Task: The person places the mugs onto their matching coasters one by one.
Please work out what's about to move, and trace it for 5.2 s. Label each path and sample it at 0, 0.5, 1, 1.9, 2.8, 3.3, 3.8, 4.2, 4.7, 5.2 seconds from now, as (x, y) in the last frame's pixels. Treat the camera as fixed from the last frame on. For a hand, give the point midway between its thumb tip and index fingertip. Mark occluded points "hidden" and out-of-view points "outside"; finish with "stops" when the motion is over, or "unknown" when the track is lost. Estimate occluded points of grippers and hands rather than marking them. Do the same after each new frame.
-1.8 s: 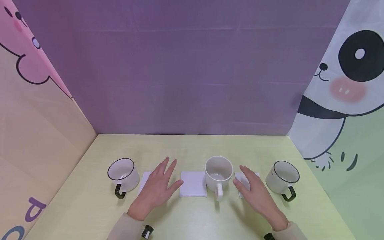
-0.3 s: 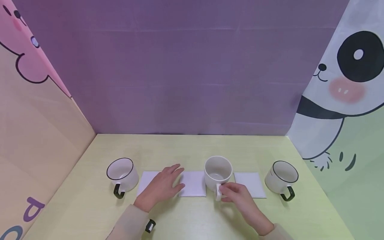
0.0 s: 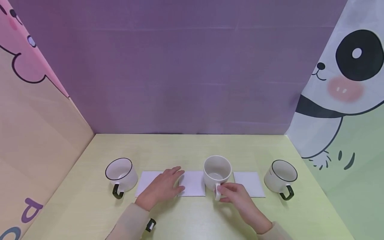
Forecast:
plain white mug: (217, 175) (217, 174) (217, 175) (217, 170) (207, 166) (200, 166) (195, 167) (193, 170) (192, 172) (192, 173)
right hand: (211, 187) (208, 189) (207, 188) (207, 182) (198, 181) (191, 181) (186, 180) (184, 183) (183, 187) (183, 188)

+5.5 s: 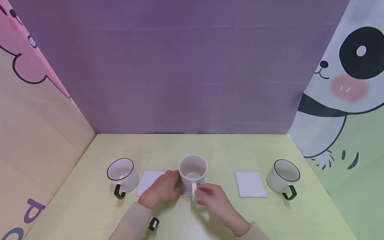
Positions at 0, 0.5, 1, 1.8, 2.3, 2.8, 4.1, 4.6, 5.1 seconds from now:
left hand: (179, 181) (179, 181) (179, 181) (179, 182) (179, 181) (179, 181) (179, 181) (173, 174) (167, 160)
right hand: (189, 188) (204, 188) (222, 185) (252, 182) (266, 180) (281, 179) (280, 188) stops

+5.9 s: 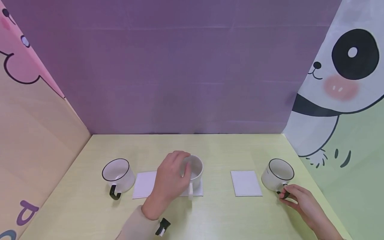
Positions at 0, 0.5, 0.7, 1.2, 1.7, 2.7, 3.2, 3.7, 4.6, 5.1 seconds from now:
white mug with black rim and handle: (278, 176) (278, 176) (278, 176) (278, 176) (278, 176) (277, 176) (278, 176) (277, 174) (272, 170) (266, 167)
left hand: (184, 159) (201, 162) (208, 164) (222, 164) (231, 171) (230, 184) stops
right hand: (275, 187) (274, 187) (274, 187) (274, 187) (274, 187) (274, 186) (274, 187) (274, 183) (271, 179) (263, 177)

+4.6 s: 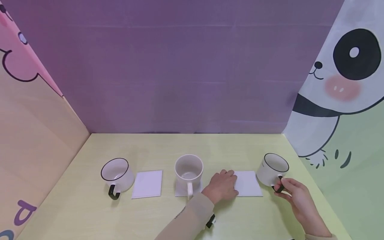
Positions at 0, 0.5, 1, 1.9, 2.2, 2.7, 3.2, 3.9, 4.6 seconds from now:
white mug with black rim and handle: (272, 171) (266, 168) (256, 168) (250, 173) stops
left hand: (229, 185) (229, 185) (230, 185) (230, 183) (230, 183) (227, 185) (226, 195) (206, 179) (157, 159)
right hand: (271, 179) (263, 177) (253, 177) (247, 183) (248, 186) stops

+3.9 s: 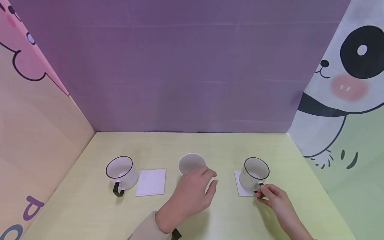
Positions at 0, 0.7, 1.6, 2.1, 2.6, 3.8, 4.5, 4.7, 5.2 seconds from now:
left hand: (210, 178) (161, 158) (108, 164) (108, 175) (119, 183) stops
right hand: (251, 186) (252, 186) (251, 186) (252, 186) (252, 187) (244, 179) (202, 176) (192, 177) (171, 181)

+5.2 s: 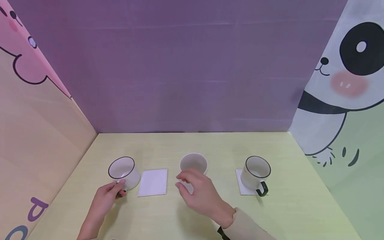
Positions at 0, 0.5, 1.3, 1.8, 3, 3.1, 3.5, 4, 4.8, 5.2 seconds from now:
white mug with black rim and handle: (125, 175) (125, 175) (124, 175) (125, 174) (124, 174) (125, 174) (125, 173) (126, 171) (142, 172) (147, 174)
left hand: (122, 185) (122, 185) (121, 185) (122, 185) (119, 184) (119, 184) (120, 182) (119, 180) (135, 181) (141, 184)
right hand: (174, 181) (160, 189) (155, 182) (159, 181) stops

